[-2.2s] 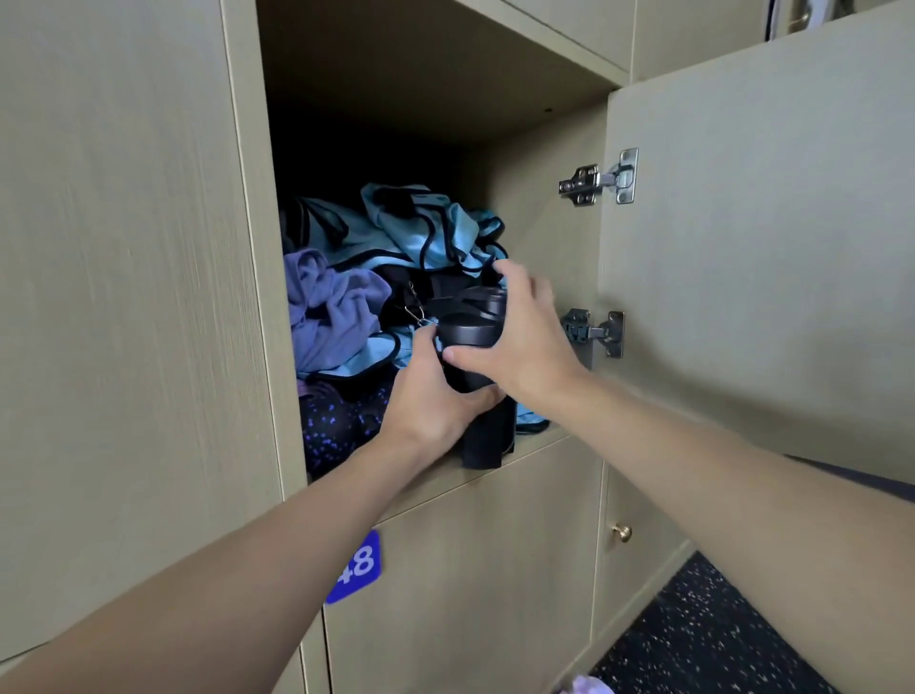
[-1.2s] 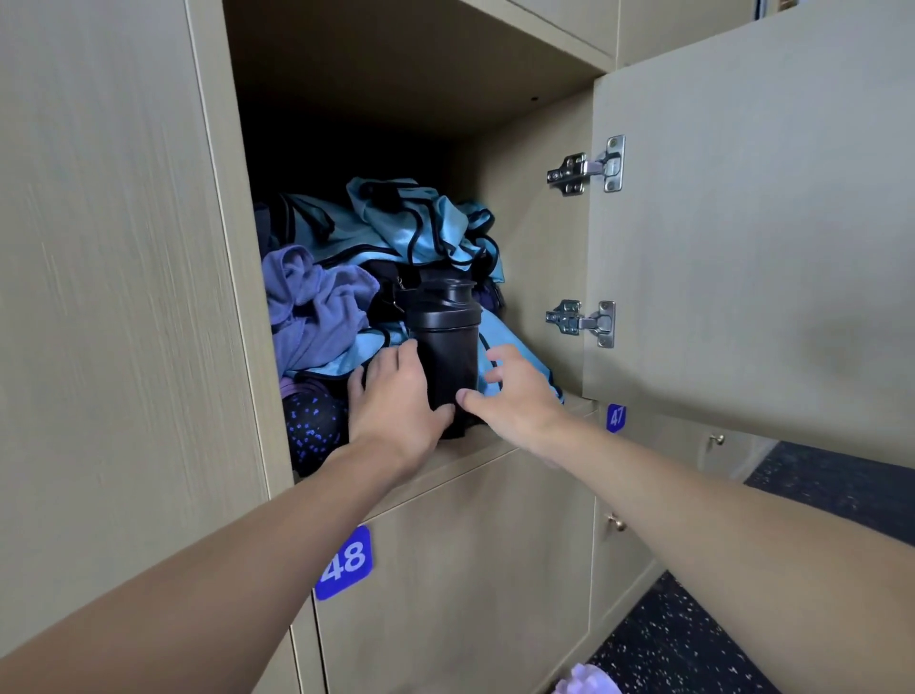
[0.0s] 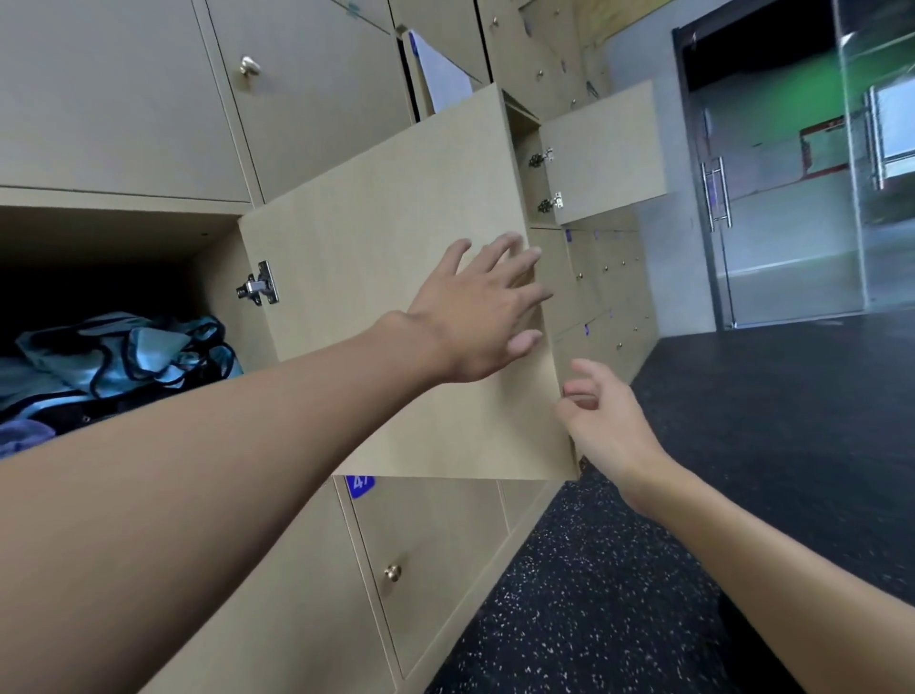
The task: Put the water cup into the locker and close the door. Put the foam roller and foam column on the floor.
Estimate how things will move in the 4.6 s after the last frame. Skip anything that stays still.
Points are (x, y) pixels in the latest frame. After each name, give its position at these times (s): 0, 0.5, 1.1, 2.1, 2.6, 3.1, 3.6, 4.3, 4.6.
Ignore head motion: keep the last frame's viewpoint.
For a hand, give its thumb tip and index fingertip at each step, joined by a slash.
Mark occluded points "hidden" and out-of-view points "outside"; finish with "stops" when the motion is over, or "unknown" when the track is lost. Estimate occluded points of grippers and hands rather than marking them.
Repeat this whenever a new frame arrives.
wooden locker door number 33: (407, 293) (356, 315) (144, 355) (69, 390) (38, 401) (74, 586) stops
left hand: (538, 326)/(547, 281) (443, 369)/(431, 320) outside outside outside outside outside outside outside
right hand: (555, 395)/(568, 355) (441, 434)/(478, 451) outside/(49, 532) outside outside (69, 666)/(104, 586) outside outside/(379, 693) (229, 564)/(322, 514)

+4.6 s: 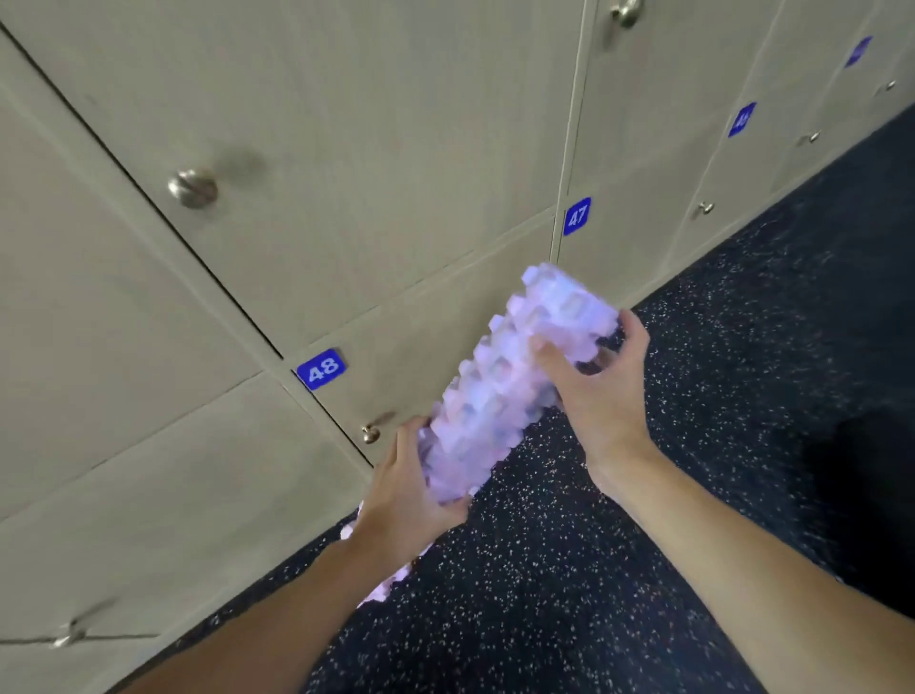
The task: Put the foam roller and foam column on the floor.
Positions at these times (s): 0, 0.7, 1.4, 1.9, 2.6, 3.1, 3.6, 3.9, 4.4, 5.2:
purple knobby foam roller: (479, 422) hidden hidden outside outside outside outside outside stops

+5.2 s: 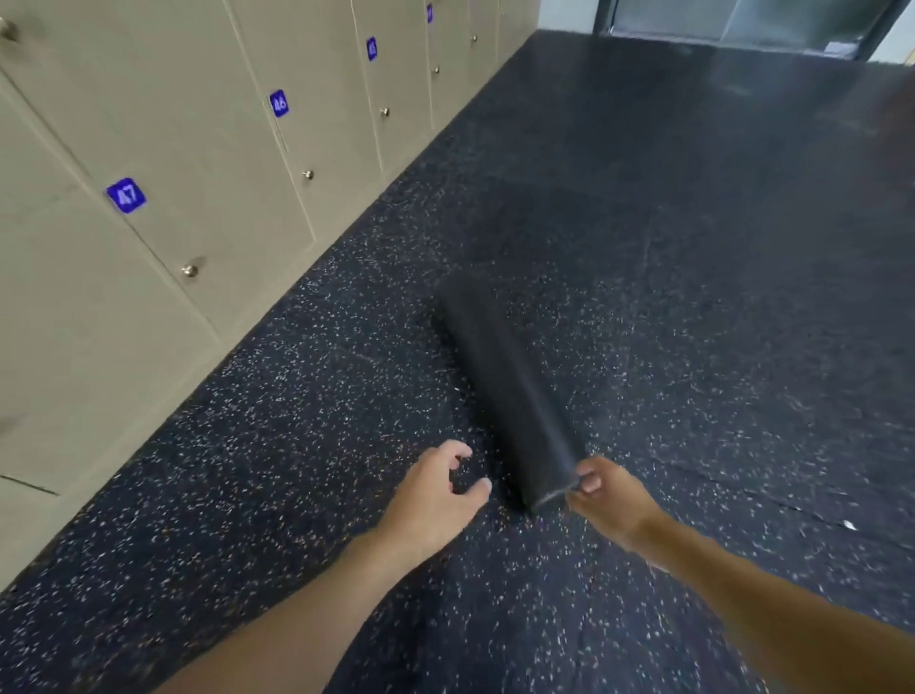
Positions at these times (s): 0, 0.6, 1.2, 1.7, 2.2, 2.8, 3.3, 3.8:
black foam cylinder: (508, 389) (513, 396) (443, 321) hidden hidden hidden hidden hidden
left hand: (489, 479)/(476, 450) (556, 483)/(524, 424) (424, 294)/(396, 264) unknown
right hand: (572, 498)/(576, 477) (568, 427)/(562, 423) (499, 334)/(501, 240) unknown

